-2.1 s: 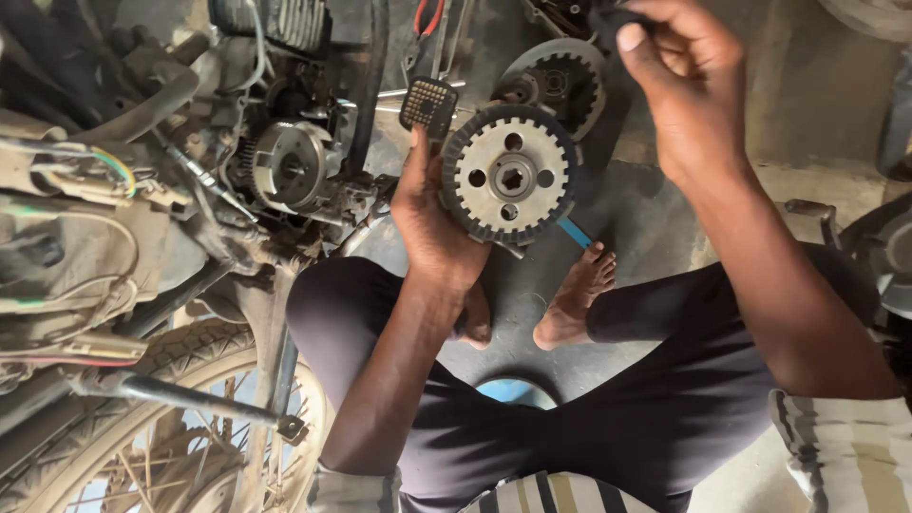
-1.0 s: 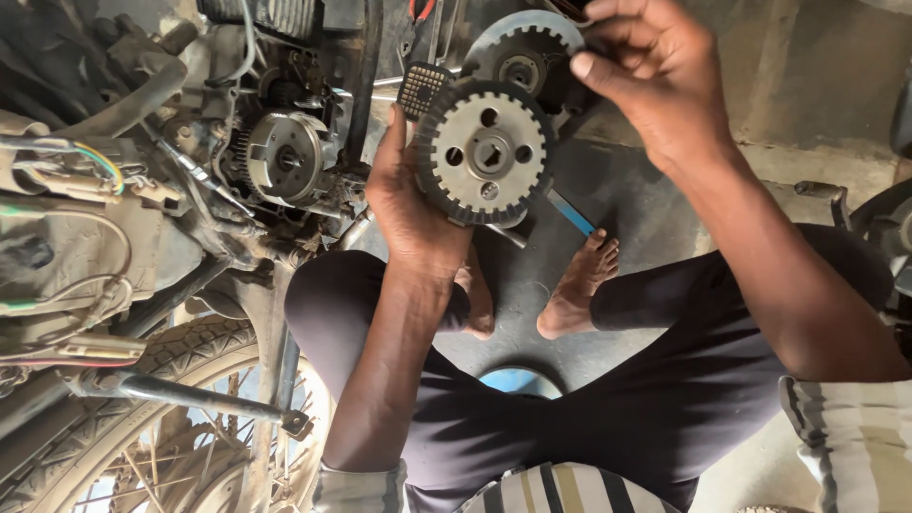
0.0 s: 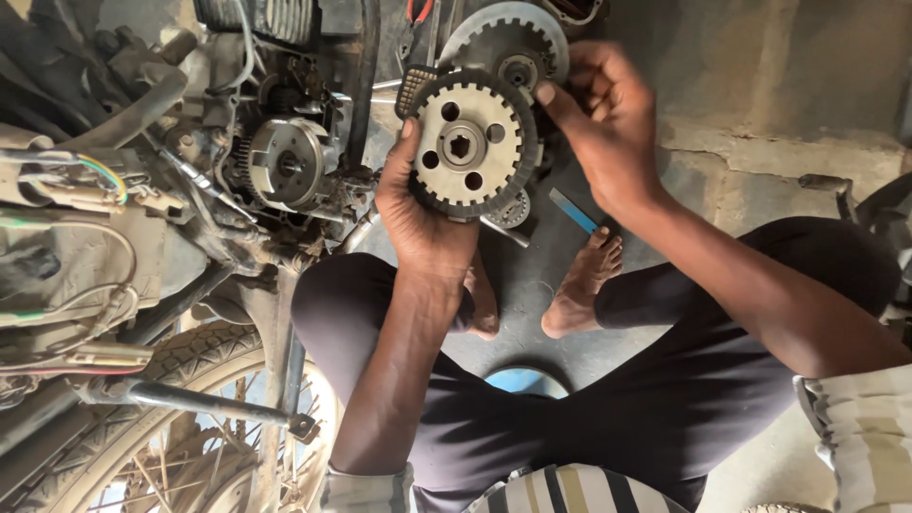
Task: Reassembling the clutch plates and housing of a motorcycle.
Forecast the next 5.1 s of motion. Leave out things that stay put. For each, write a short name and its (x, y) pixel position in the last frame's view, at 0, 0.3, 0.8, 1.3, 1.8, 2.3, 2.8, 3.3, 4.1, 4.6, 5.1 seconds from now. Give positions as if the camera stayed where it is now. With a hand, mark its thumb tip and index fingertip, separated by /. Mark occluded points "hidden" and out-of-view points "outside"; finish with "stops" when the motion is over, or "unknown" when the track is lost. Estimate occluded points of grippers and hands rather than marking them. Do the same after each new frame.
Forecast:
toothed clutch hub with stacked plates: (465, 144) (471, 147) (481, 149) (460, 141) (450, 149) (492, 166) (495, 166) (486, 159) (465, 153) (475, 163) (438, 158)
steel clutch ring with inner teeth: (504, 63) (508, 60) (523, 70) (502, 54) (556, 73) (550, 122) (554, 122) (549, 105) (512, 100) (529, 99) (499, 78)
small black abrasive cloth: (566, 94) (577, 66) (601, 67) (567, 77) (612, 55) (575, 103) (577, 97) (589, 67) (569, 87) (581, 73) (533, 96)
left hand: (408, 128)/(429, 108) (410, 128)/(433, 105) (422, 127)/(444, 109) (396, 128)/(425, 105) (384, 128)/(412, 108) (447, 127)/(464, 114) (451, 125)/(470, 113) (437, 126)/(455, 112) (400, 127)/(424, 108) (417, 126)/(437, 112) (376, 135)/(401, 104)
right hand: (541, 91)/(555, 60) (555, 67)/(574, 30) (595, 90)/(595, 27) (552, 94)/(571, 47) (599, 67)/(616, 32) (565, 127)/(568, 90) (572, 109)/(578, 85) (572, 93)/(590, 55) (555, 116)/(557, 65) (570, 107)/(574, 45) (532, 118)/(540, 68)

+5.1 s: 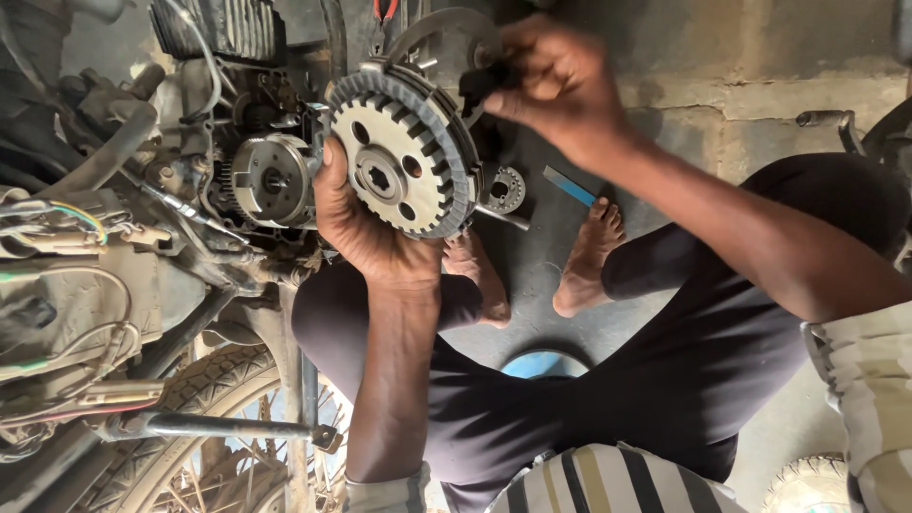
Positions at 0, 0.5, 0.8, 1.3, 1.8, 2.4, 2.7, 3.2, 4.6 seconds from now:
toothed clutch hub with stacked plates: (395, 160) (406, 154) (395, 159) (395, 146) (463, 166) (466, 166) (445, 148) (396, 135) (392, 142)
steel clutch ring with inner teeth: (443, 68) (442, 69) (428, 75) (423, 73) (496, 98) (511, 103) (490, 98) (437, 96) (426, 85)
small black abrasive cloth: (484, 81) (514, 31) (494, 44) (488, 54) (532, 62) (525, 61) (505, 47) (482, 61) (472, 70)
left hand: (327, 146)/(348, 112) (334, 144)/(358, 110) (329, 154)/(354, 125) (325, 148)/(345, 111) (397, 135)/(425, 114) (413, 129)/(430, 119) (393, 126)/(411, 110) (331, 132)/(349, 105) (328, 136)/(351, 103)
right hand: (487, 103)/(487, 51) (518, 46)/(564, 58) (494, 65)/(550, 91) (501, 74)/(513, 47) (540, 82)/(539, 51) (523, 79)/(522, 60) (510, 69)/(518, 48) (489, 85)/(515, 73) (487, 96)/(489, 75)

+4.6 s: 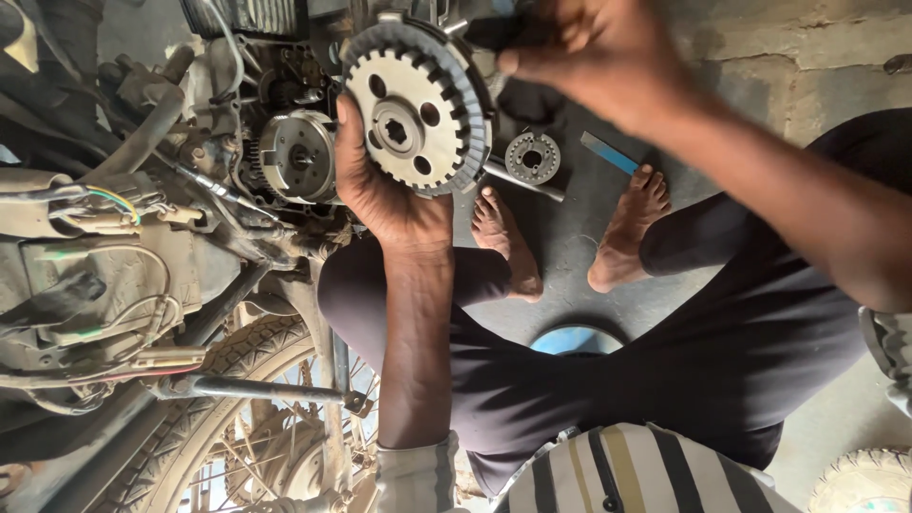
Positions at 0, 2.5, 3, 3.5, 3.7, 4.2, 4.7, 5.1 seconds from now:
toothed clutch hub with stacked plates: (410, 114) (425, 116) (487, 132) (451, 111) (431, 107) (464, 128) (444, 113) (424, 113)
steel clutch ring with inner teeth: (446, 51) (474, 46) (542, 66) (499, 50) (467, 45) (518, 38) (485, 39) (457, 36)
small black abrasive cloth: (496, 33) hidden hidden hidden (535, 28) (529, 27) (525, 27) (524, 69)
left hand: (344, 109)/(368, 74) (350, 113)/(375, 75) (434, 98)/(457, 83) (386, 101)/(411, 78) (362, 106)/(389, 70) (386, 105)/(406, 79) (384, 104)/(409, 70) (358, 111)/(382, 75)
right hand: (512, 62)/(515, 38) (534, 30)/(560, 40) unknown

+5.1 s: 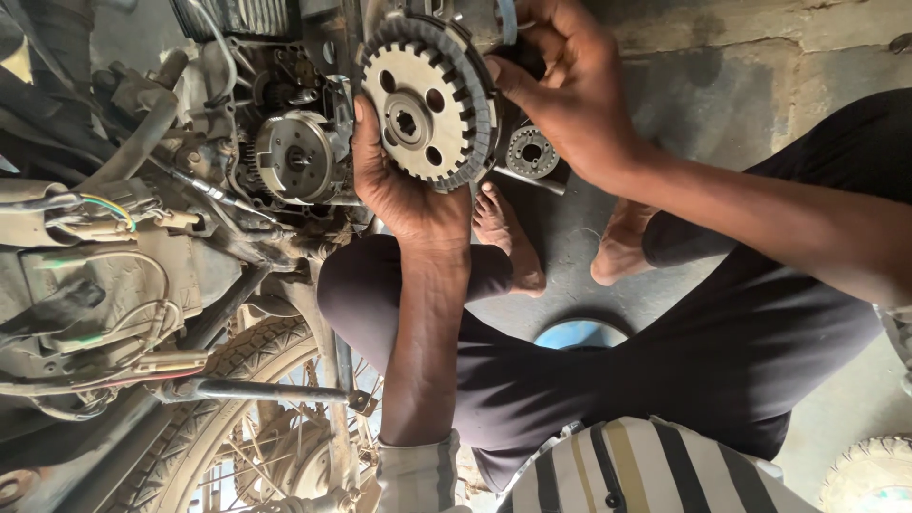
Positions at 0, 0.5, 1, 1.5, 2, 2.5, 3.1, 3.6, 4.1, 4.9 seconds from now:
toothed clutch hub with stacked plates: (419, 108) (465, 118) (446, 115) (421, 106) (451, 103) (457, 104) (405, 102) (447, 99) (423, 104) (455, 103)
steel clutch ring with inner teeth: (450, 29) (537, 43) (501, 42) (464, 18) (488, 20) (448, 21) (395, 22) (455, 25) (484, 22) (454, 102)
small black abrasive cloth: (519, 61) (523, 57) (527, 53) (531, 48) hidden hidden (519, 70) (563, 53) (626, 30) (569, 52)
left hand: (353, 108)/(376, 70) (388, 98)/(415, 73) (386, 107)/(410, 77) (360, 110)/(385, 72) (386, 105)/(414, 67) (394, 103)/(419, 69) (344, 113)/(371, 68) (373, 100)/(401, 69) (359, 111)/(378, 87) (359, 106)/(417, 66)

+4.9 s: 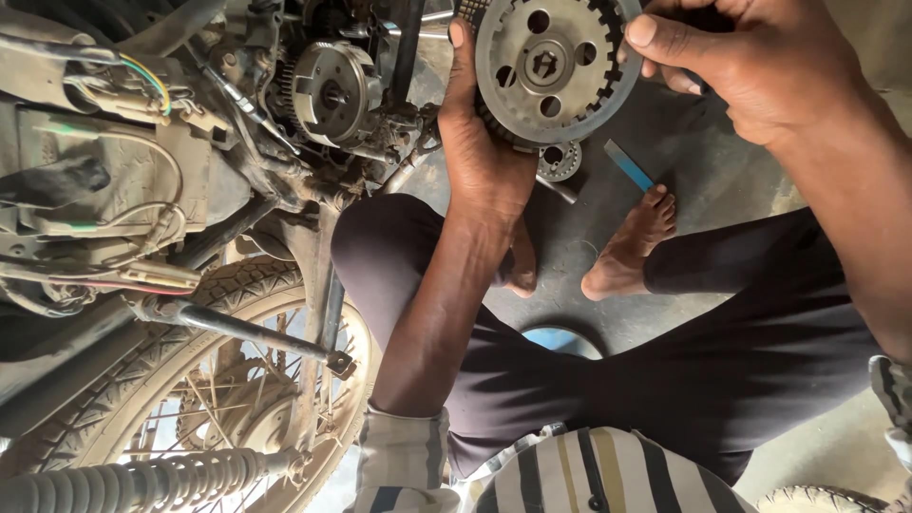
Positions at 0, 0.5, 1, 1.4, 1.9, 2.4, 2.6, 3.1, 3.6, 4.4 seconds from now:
toothed clutch hub with stacked plates: (544, 66) (556, 68) (553, 68) (554, 67) (552, 66) (551, 64) (551, 64) (554, 65) (553, 64) (564, 62)
small black abrasive cloth: (700, 31) (689, 33) (684, 39) (680, 37) (677, 38) (672, 39) (671, 40) (673, 42) (682, 37) hidden
right hand: (643, 33)/(650, 43) (622, 37)/(644, 56) (615, 44)/(651, 74) (613, 35)/(641, 63) (612, 33)/(642, 63) (627, 41)/(640, 69) (607, 34)/(634, 67) (609, 31)/(636, 67) (622, 27)/(635, 56) (643, 18)/(667, 53)

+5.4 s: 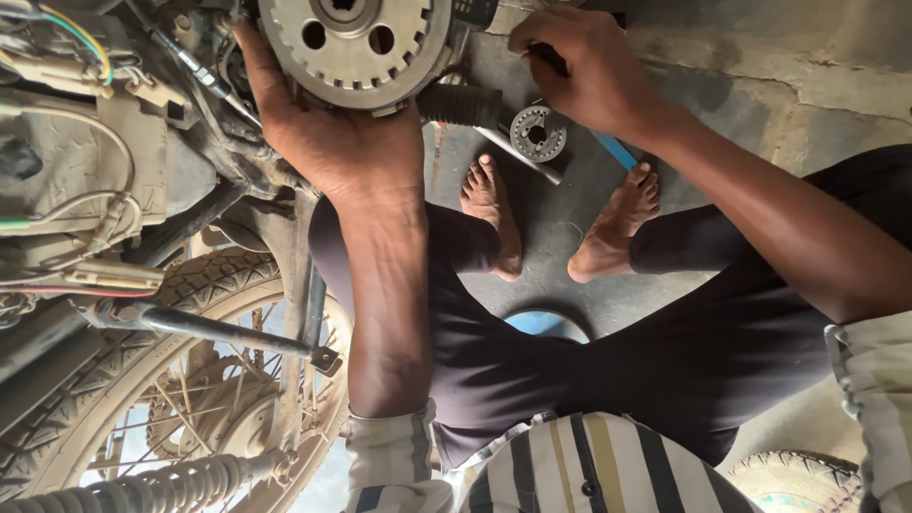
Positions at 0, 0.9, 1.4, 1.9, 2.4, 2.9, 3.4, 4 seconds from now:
toothed clutch hub with stacked plates: (351, 21) (349, 20) (391, 23) (464, 20) (492, 24) (495, 25) (482, 23) (482, 29)
steel clutch ring with inner teeth: (353, 24) (352, 23) (392, 26) (465, 23) (488, 32) hidden hidden hidden
small black abrasive cloth: (546, 58) hidden hidden (717, 39) hidden hidden hidden hidden
dark clutch friction ring: hidden hidden (531, 118) (564, 25) (496, 27) (498, 25) (482, 25) (480, 31)
left hand: (244, 41)/outside (234, 49)/outside (277, 48)/outside (339, 36)/outside (364, 14)/outside (365, 17)/outside (357, 23)/outside (362, 22)/(425, 3)
right hand: (532, 64)/(527, 50) (506, 79)/(468, 65) (591, 85)/(552, 62) outside outside unknown

